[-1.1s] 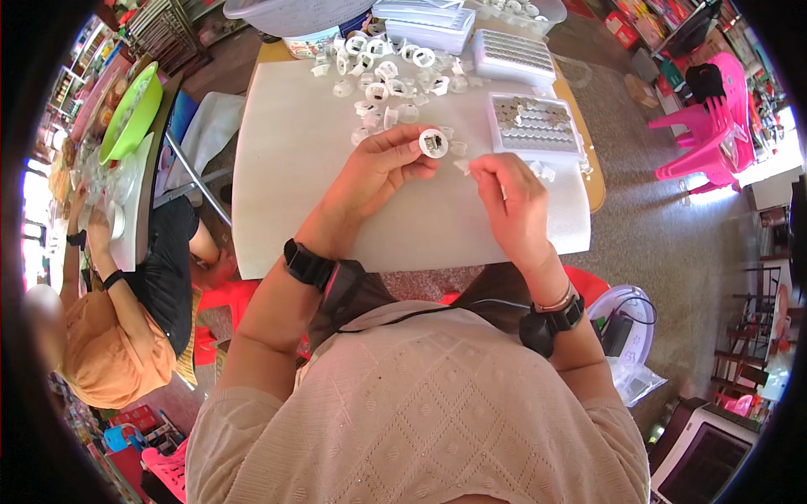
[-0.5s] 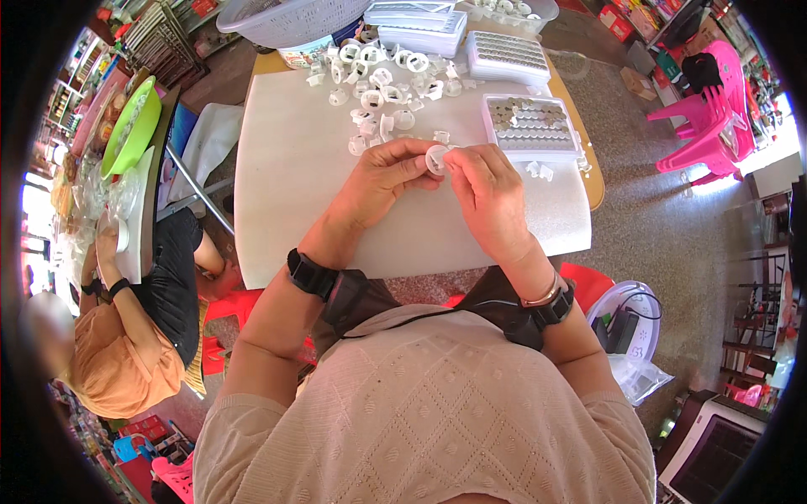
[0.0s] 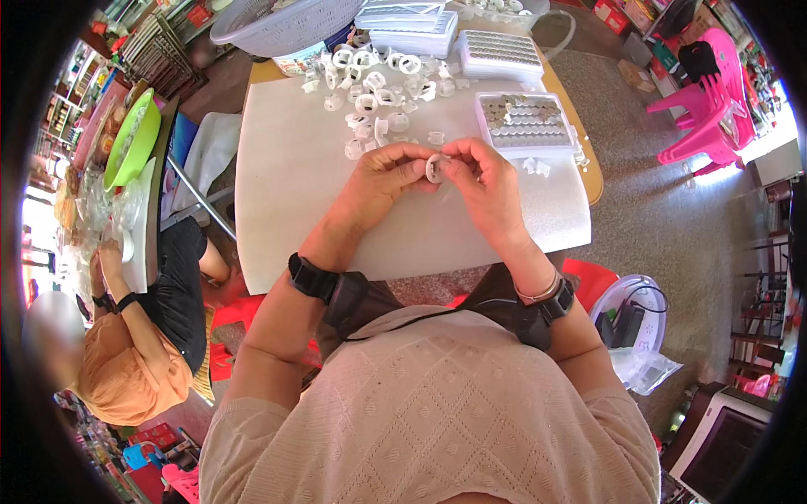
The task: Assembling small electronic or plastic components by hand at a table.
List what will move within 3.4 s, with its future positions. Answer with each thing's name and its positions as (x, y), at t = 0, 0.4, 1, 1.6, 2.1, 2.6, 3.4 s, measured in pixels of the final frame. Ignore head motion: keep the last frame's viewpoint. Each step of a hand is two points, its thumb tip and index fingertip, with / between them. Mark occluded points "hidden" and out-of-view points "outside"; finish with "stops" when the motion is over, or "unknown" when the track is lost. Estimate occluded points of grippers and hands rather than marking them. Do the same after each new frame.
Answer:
round white plastic housing: (435, 168) (422, 151) (423, 153) (431, 158) (430, 156) (436, 158) (420, 131)
small translucent plastic cover: (438, 164) (458, 195) (446, 200) (434, 158) (432, 156) (436, 159) hidden
left hand: (421, 161)/(435, 154) (404, 146)/(418, 140) (407, 149)/(420, 140) (413, 155)/(428, 147) (414, 155)/(427, 145) (421, 162)/(431, 152) (416, 135)/(421, 125)
right hand: (447, 162)/(448, 154) (473, 177)/(469, 168) (463, 204)/(458, 195) (455, 164)/(453, 158) (449, 163)/(450, 156) (443, 168)/(447, 158) (453, 172)/(456, 161)

